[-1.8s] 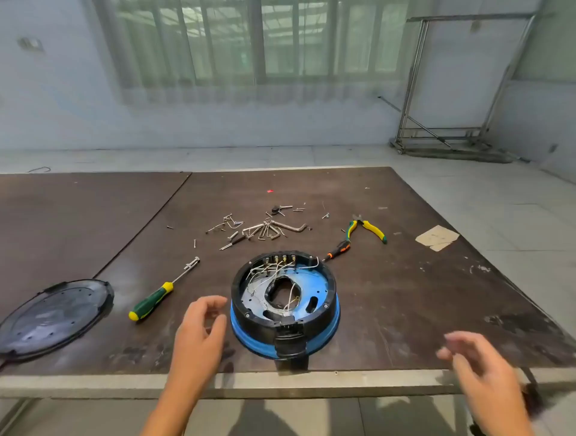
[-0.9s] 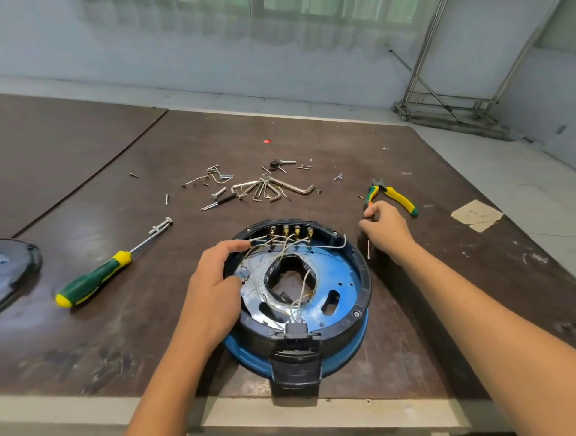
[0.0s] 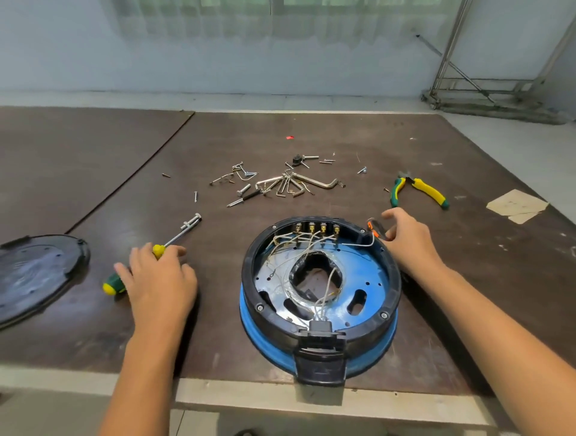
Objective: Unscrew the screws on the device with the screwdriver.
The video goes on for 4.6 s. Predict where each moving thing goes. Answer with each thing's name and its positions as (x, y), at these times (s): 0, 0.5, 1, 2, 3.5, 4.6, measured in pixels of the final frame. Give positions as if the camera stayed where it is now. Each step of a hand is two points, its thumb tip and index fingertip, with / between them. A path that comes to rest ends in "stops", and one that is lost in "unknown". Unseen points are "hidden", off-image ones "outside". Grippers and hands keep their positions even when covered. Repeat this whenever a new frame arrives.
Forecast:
green and yellow screwdriver: (151, 255) (153, 263) (313, 221) (434, 238) (449, 248) (436, 235)
small black and orange screwdriver: (377, 228) (404, 262) stops
left hand: (180, 271)/(179, 257) (151, 274)/(152, 256) (309, 225)/(304, 208) (348, 241)/(339, 233) (349, 237)/(341, 242) (349, 238)/(341, 244)
right hand: (368, 235)/(380, 215) (386, 229)/(384, 218) (351, 242)/(346, 198) (387, 222)/(389, 217) (393, 247)/(388, 235) (379, 239)/(376, 240)

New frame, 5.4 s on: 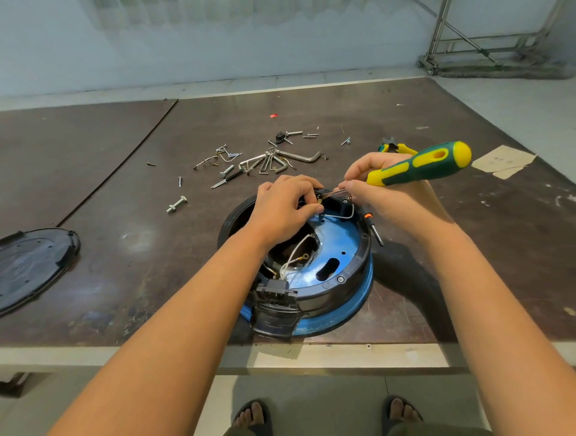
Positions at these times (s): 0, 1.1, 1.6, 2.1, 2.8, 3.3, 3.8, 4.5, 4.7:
green and yellow screwdriver: (403, 172) (409, 172) (413, 173) (413, 172) (414, 168) (397, 176) (390, 184) (389, 197) (387, 197)
short white wire with brass terminal: hidden hidden hidden hidden hidden (274, 154) (248, 181) (219, 212) (219, 212)
left hand: (322, 205)/(314, 211) (321, 206)/(314, 212) (320, 206)/(312, 211) (321, 207)/(315, 212) (321, 208)/(313, 214) (281, 162)/(273, 165) (267, 172)/(269, 172) (307, 201)/(305, 203) (308, 201)/(307, 203)
right hand: (343, 184)/(347, 182) (352, 186)/(348, 183) (353, 185)/(352, 180) (353, 186)/(350, 181) (356, 179)/(359, 177) (336, 180)/(342, 173) (332, 187)/(336, 180) (340, 203)/(332, 200) (338, 202)/(330, 201)

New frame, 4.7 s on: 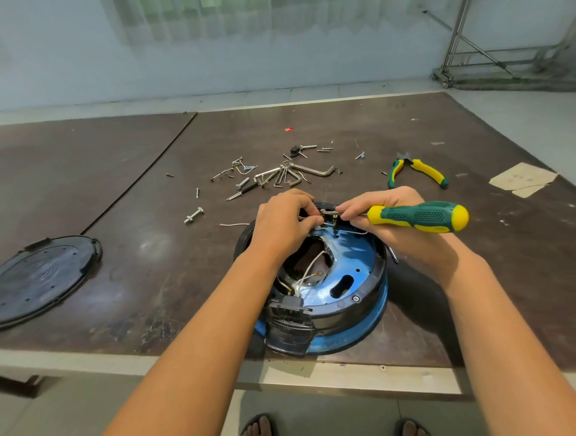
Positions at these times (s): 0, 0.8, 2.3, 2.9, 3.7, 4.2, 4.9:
green and yellow screwdriver: (402, 216) (401, 186) (391, 200) (401, 185) (407, 179) (406, 177) (413, 179)
right hand: (353, 220)/(344, 219) (347, 200)/(339, 201) (337, 201)/(333, 208) (346, 197)/(341, 204) (351, 191)/(349, 197) (350, 190)/(350, 195) (357, 191)/(359, 193)

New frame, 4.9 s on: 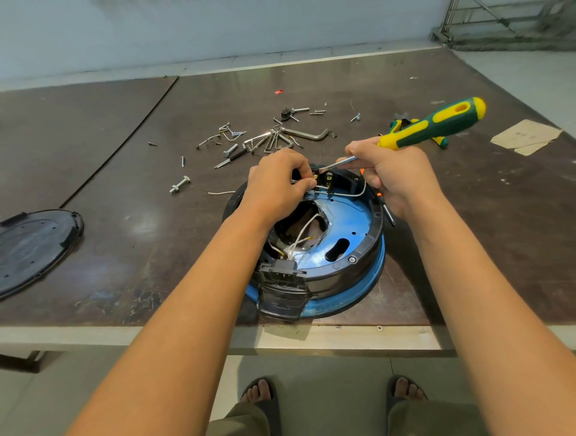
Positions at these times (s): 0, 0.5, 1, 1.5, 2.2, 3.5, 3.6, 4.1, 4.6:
right hand: (353, 149)/(355, 152) (347, 149)/(348, 151) (345, 152)/(343, 154) (346, 154)/(345, 153) (353, 155)/(352, 151) (346, 155)/(343, 155) (349, 154)/(348, 153) (355, 153)/(354, 151) (358, 149)/(358, 147)

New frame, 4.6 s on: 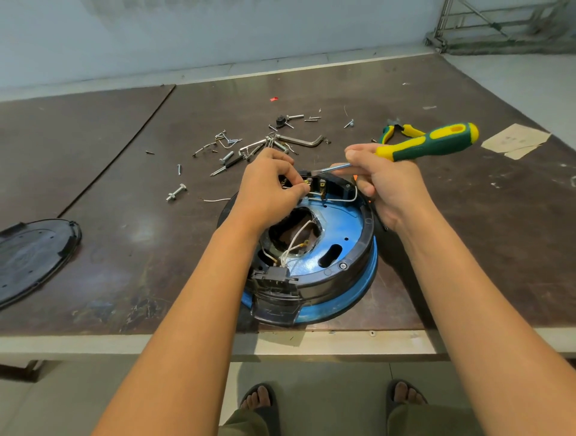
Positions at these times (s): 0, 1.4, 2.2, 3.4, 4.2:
round black and blue device: (299, 247) (310, 250) (319, 279) (318, 292) (318, 292)
green and yellow screwdriver: (409, 149) (382, 152) (401, 170) (413, 168) (406, 160)
left hand: (306, 185)/(303, 187) (301, 185)/(293, 188) (309, 207)/(297, 214) (311, 217)/(302, 222) (310, 216)/(303, 223)
right hand: (349, 156)/(349, 154) (320, 166)/(311, 167) (334, 181)/(324, 182) (347, 185)/(341, 179) (341, 184)/(333, 179)

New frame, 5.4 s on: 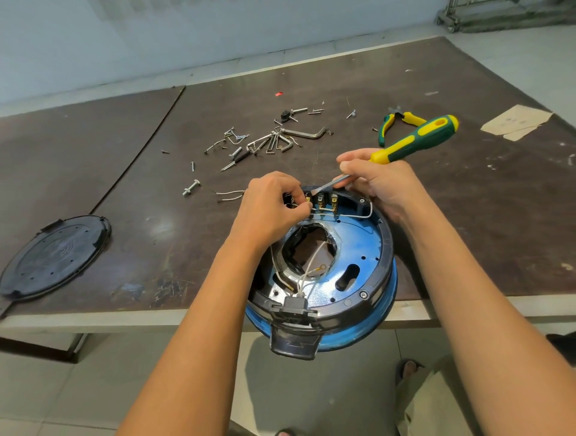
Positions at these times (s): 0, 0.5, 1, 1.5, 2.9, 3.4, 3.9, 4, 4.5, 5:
green and yellow screwdriver: (397, 151) (395, 151) (397, 157) (405, 164) (402, 162) (407, 165) (400, 146) (399, 147) (397, 151) (404, 148)
left hand: (307, 205)/(304, 209) (308, 205)/(304, 210) (307, 206)/(303, 210) (308, 206)/(304, 209) (315, 207)/(303, 210) (315, 206)/(304, 209) (313, 205)/(303, 209) (313, 206)/(303, 209) (309, 206)/(303, 209) (317, 211)/(301, 202)
right hand: (342, 170)/(338, 163) (347, 169)/(337, 161) (341, 169)/(329, 171) (346, 169)/(334, 169) (344, 165)/(332, 165) (346, 166)/(335, 165) (347, 165)/(337, 161) (349, 165)/(337, 159) (350, 170)/(337, 163) (346, 157)/(340, 149)

